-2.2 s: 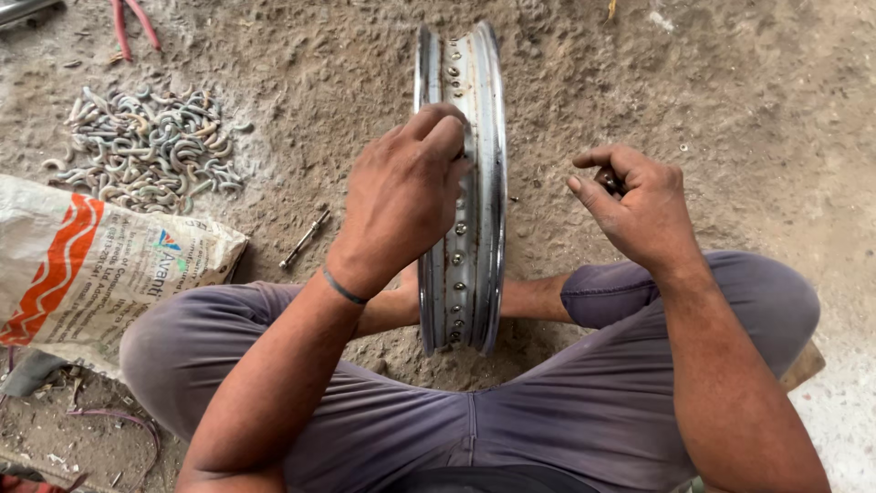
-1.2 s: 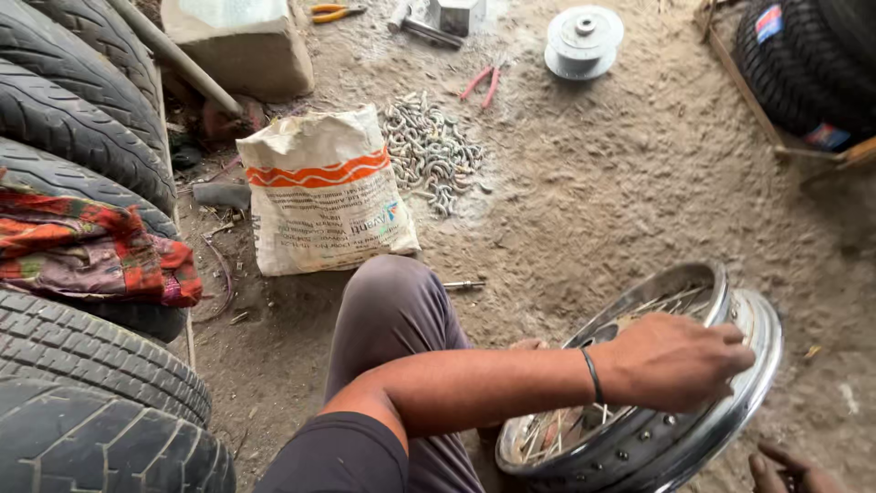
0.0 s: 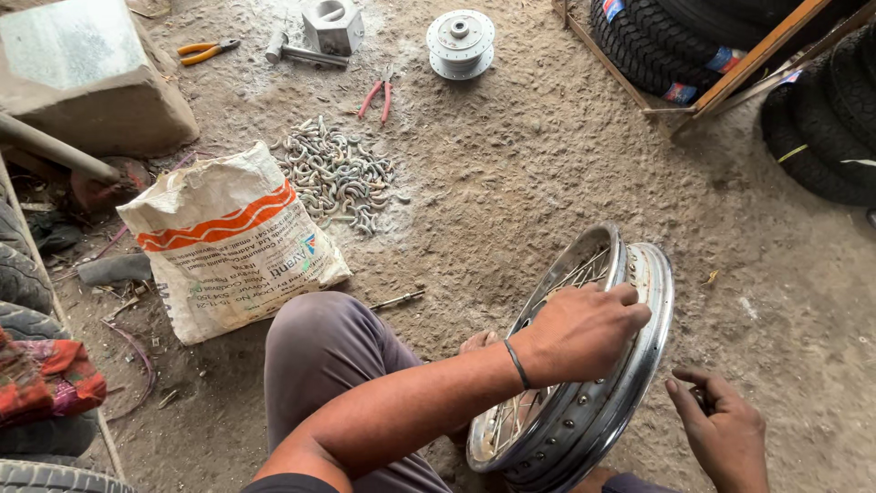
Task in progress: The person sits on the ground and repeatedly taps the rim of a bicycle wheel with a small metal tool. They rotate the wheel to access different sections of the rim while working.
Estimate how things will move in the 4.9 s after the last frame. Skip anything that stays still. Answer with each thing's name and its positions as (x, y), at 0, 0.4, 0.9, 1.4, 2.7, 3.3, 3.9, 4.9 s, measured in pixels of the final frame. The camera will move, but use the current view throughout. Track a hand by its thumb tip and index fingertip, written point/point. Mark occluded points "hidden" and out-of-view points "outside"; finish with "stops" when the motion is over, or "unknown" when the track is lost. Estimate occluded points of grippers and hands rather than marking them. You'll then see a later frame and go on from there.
chrome spoked wheel: (575, 367) (572, 367) (574, 367) (583, 368) (582, 336) (555, 332) (500, 335) (498, 326)
small metal spoke tool: (701, 398) (698, 400) (694, 401) (694, 399) hidden hidden hidden (548, 293)
left hand: (620, 332)/(625, 327) (620, 325)/(623, 321) (618, 329)/(618, 325) (622, 334)/(617, 325) (586, 336)/(589, 311) (555, 302)/(544, 311) (504, 277)/(503, 291) (511, 277)/(510, 286)
right hand: (674, 386)/(682, 374) (670, 387)/(678, 377) (666, 387)/(671, 377) (667, 388)/(673, 374) (630, 373)/(632, 372) (598, 314)/(589, 304) (562, 284)/(549, 281) (577, 262)/(560, 259)

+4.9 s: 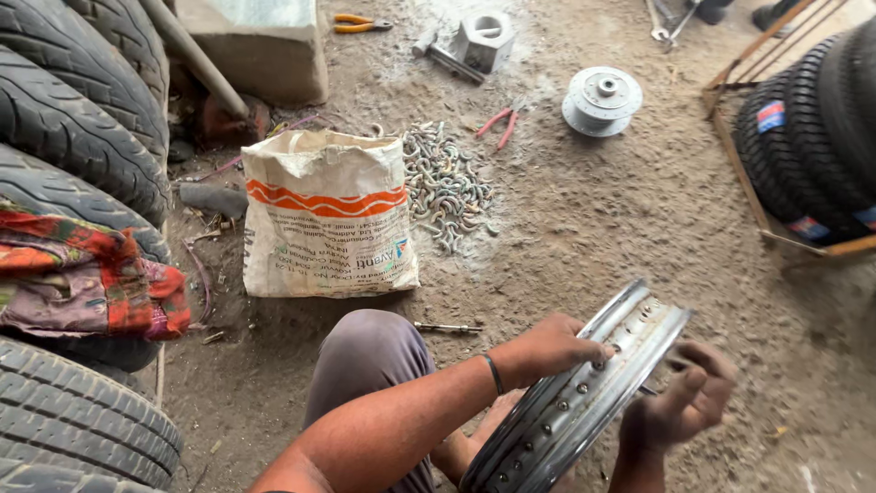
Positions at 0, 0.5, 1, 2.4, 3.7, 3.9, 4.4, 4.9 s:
right hand: (700, 376)/(670, 360) (700, 334)/(690, 343) (643, 356)/(643, 352) (662, 359)/(654, 358) (609, 409)/(622, 394) (628, 403)/(629, 393) (708, 340)/(693, 354) (674, 352)/(655, 359)

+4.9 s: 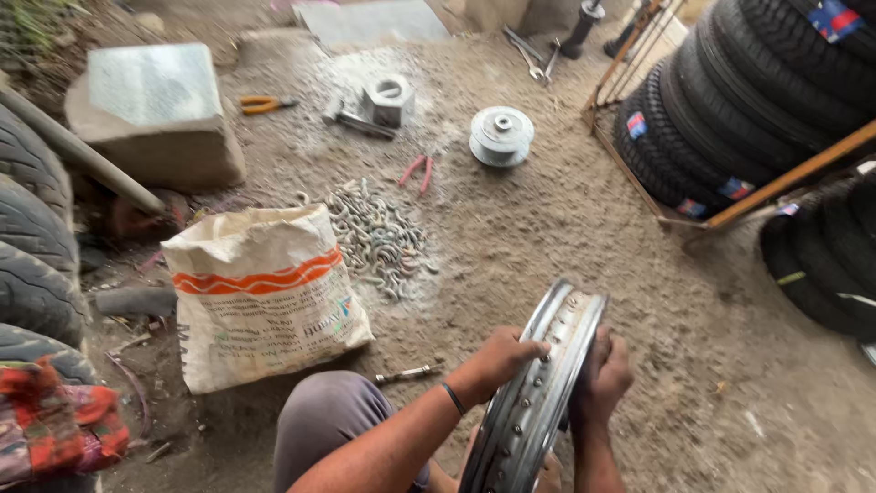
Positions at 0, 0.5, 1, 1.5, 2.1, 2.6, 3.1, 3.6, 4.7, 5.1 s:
chrome spoked wheel: (534, 394) (533, 401) (536, 394) (536, 399) (543, 408) (546, 389) (541, 395) (538, 400) (543, 410) (542, 395)
left hand: (549, 353)/(551, 360) (546, 353)/(549, 358) (550, 347)/(553, 356) (551, 346)/(552, 354) (558, 355)/(558, 361) (552, 361)/(552, 367) (555, 350)/(550, 364) (550, 347)/(549, 355) (558, 352)/(567, 354) (547, 348)/(547, 353)
right hand: (607, 335)/(595, 346) (567, 402)/(552, 401) (614, 321)/(596, 325) (598, 364)/(583, 379) (599, 393)/(584, 402) (627, 312)/(606, 336) (603, 357)/(595, 363) (575, 403)/(565, 398) (580, 409)/(576, 390) (582, 336)/(583, 318)

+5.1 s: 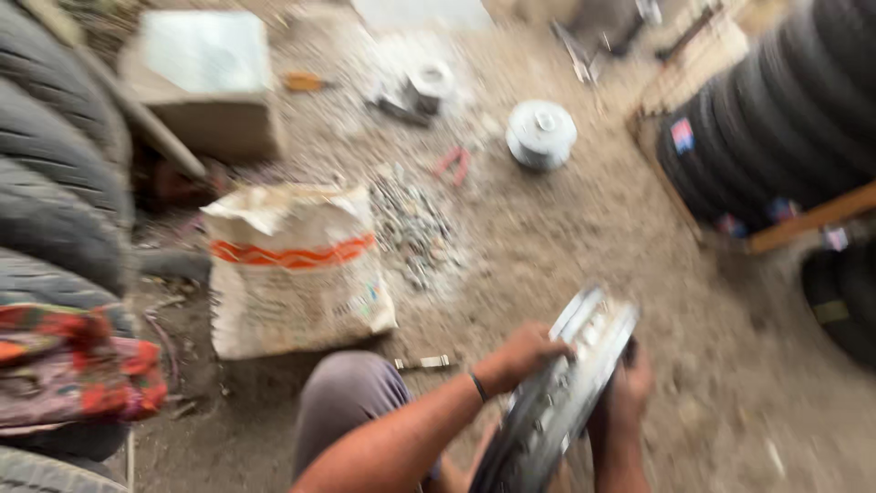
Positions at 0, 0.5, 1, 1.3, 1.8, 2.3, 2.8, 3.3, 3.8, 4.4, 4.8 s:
chrome spoked wheel: (558, 397) (561, 398) (572, 384) (568, 390) (569, 400) (585, 404) (591, 440) (599, 457) (618, 436) (606, 434) (625, 416)
small metal spoke tool: hidden hidden hidden hidden hidden hidden hidden hidden (697, 461) (698, 454) (693, 442)
left hand: (572, 351)/(570, 357) (588, 353)/(587, 359) (585, 352)/(586, 357) (585, 357)/(586, 360) (591, 362)/(591, 363) (595, 369)/(600, 377) (598, 391)/(598, 403) (609, 441)/(613, 436) (644, 422)/(643, 410) (638, 429)/(638, 419) (645, 423)/(634, 410)
right hand: (612, 346)/(616, 328) (590, 411)/(593, 397) (623, 372)/(629, 369) (591, 410)/(599, 400) (646, 386)/(637, 380) (669, 427)/(642, 411) (682, 479)/(668, 464) (726, 485)/(731, 477) (661, 446)/(671, 423) (663, 437)/(663, 419) (649, 432)/(656, 425)

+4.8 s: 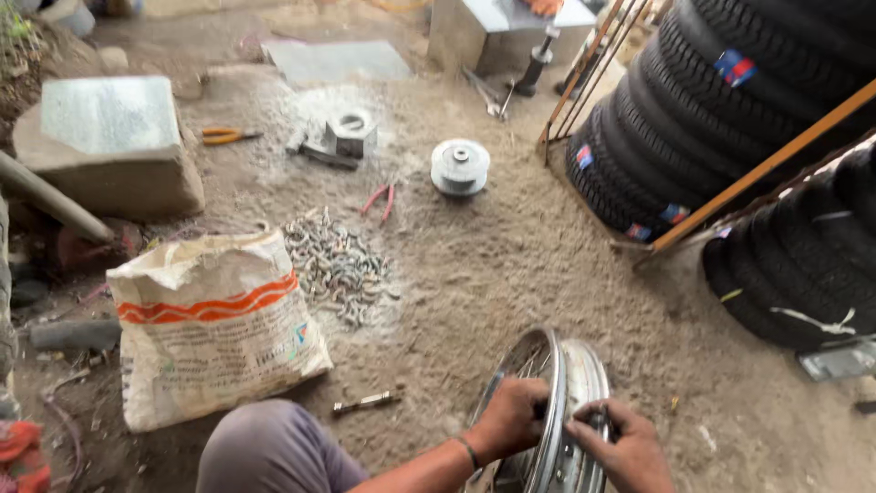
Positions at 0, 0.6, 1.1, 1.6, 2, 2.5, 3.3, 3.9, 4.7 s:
chrome spoked wheel: (547, 418) (541, 415) (545, 414) (546, 414) (535, 412) (528, 414) (543, 418) (552, 454) (555, 479)
small metal spoke tool: (610, 429) (612, 433) (612, 429) (610, 437) (616, 424) (621, 427) (642, 421) (711, 448) (709, 486)
left hand: (562, 419)/(552, 408) (569, 430)/(559, 419) (571, 423)/(556, 419) (565, 433)/(556, 419) (264, 237)/(341, 194) (301, 239)/(364, 215) (573, 442)/(576, 408) (585, 426)/(594, 412) (582, 423)/(590, 414)
right hand: (573, 428)/(579, 421) (577, 426)/(581, 411) (572, 428)/(581, 420) (573, 428)/(575, 412) (582, 420)/(584, 402) (585, 423)/(587, 408) (612, 408)/(616, 393) (673, 421)/(668, 421) (725, 441)/(676, 428)

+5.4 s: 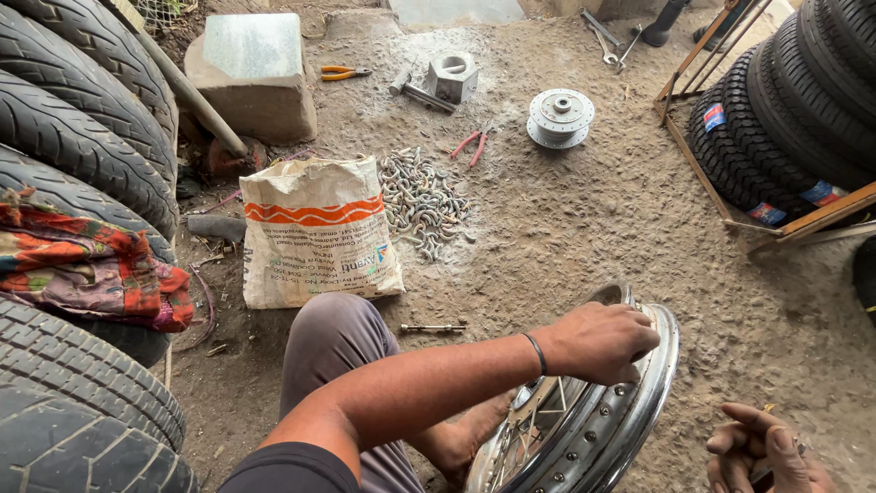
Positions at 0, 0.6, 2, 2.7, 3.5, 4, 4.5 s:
chrome spoked wheel: (578, 400) (594, 406) (586, 366) (602, 376) (522, 334) (513, 343) (502, 332)
small metal spoke tool: (766, 477) (761, 481) (691, 404) (712, 430) (521, 332) hidden hidden
left hand: (627, 368)/(629, 359) (627, 367)/(629, 354) (673, 389)/(697, 353) (596, 364)/(596, 353) (486, 279)/(509, 302) (504, 306)/(515, 320) (490, 303)/(503, 317)
right hand: (778, 425)/(734, 412) (792, 442)/(736, 408) (712, 370)/(679, 381) (703, 425)/(694, 434) (540, 334)/(532, 329) (524, 341)/(517, 338) (517, 343)/(509, 344)

